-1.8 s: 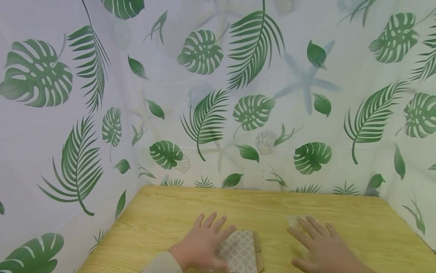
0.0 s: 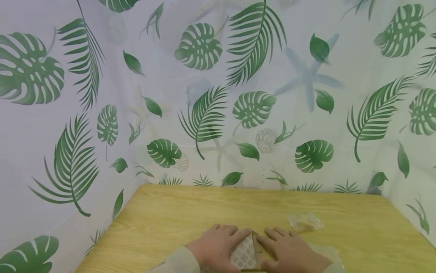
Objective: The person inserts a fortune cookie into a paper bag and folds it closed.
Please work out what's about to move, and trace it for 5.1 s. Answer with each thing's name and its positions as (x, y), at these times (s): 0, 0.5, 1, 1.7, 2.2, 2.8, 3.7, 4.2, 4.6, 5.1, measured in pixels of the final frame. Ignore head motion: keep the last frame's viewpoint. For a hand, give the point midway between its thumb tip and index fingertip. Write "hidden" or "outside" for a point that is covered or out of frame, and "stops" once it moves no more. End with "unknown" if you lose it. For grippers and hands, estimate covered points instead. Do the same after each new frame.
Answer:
patterned brown paper bag: (243, 251) (242, 250) (242, 249) (240, 250) (241, 250) (236, 237) (238, 242) stops
fortune cookie in clear wrapper: (326, 253) (326, 253) (326, 253) (326, 253) (326, 253) (326, 253) (307, 244) stops
left hand: (252, 239) (250, 235) (250, 234) (245, 235) (248, 236) (244, 234) stops
right hand: (262, 240) (262, 242) (261, 251) (272, 237) (308, 227) (321, 237) (311, 234) unknown

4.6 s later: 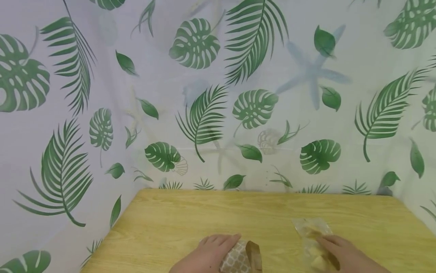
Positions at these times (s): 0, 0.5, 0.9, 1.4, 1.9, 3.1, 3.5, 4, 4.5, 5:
fortune cookie in clear wrapper: (319, 259) (316, 258) (316, 258) (315, 258) (315, 258) (263, 259) (263, 261) (263, 266) stops
right hand: (315, 243) (316, 243) (312, 244) (313, 245) (311, 244) (267, 245) (264, 248) (264, 249) (274, 251) (271, 256)

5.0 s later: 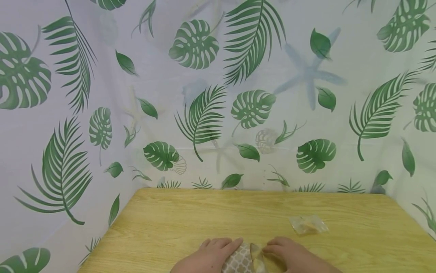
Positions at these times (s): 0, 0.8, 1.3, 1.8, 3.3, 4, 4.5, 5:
fortune cookie in clear wrapper: (309, 225) (309, 225) (309, 225) (309, 225) (299, 239) (295, 243) (293, 246) (292, 247)
right hand: (268, 253) (264, 251) (260, 250) (278, 234) (296, 232) (295, 233) (293, 237) (291, 239)

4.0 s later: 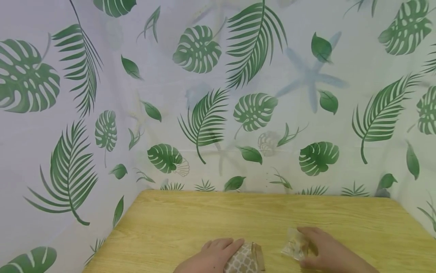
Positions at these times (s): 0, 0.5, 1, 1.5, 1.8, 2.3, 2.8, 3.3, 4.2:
fortune cookie in clear wrapper: (297, 246) (296, 248) (294, 249) (292, 248) (277, 251) (268, 257) (266, 261) (264, 262) (262, 262)
right hand: (298, 236) (296, 240) (294, 242) (290, 241) (279, 242) (271, 249) (268, 254) (269, 251) (265, 250)

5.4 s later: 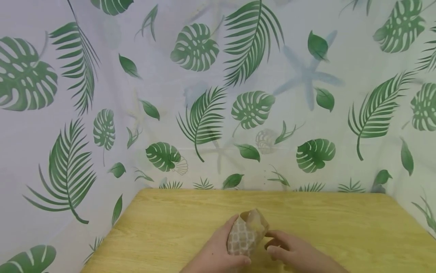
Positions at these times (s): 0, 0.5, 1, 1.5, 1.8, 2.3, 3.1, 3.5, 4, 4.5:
patterned brown paper bag: (245, 237) (251, 237) (253, 245) (252, 238) (252, 241) (257, 246) (255, 249) (257, 253) (254, 254) (254, 257)
right hand: (268, 231) (263, 232) (264, 220) (267, 231) (268, 237) (269, 228) (271, 230) (267, 227) stops

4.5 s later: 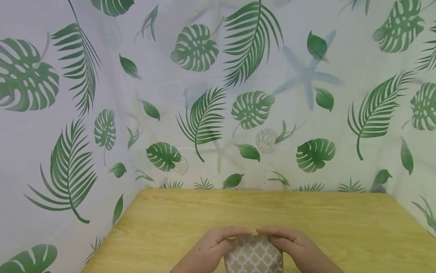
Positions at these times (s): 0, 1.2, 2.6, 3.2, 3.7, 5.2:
patterned brown paper bag: (254, 256) (254, 265) (254, 262) (257, 260) (254, 257) (252, 248)
left hand: (249, 226) (258, 240) (248, 237) (244, 233) (239, 228) (243, 238)
right hand: (268, 225) (261, 241) (265, 240) (267, 239) (272, 232) (274, 224)

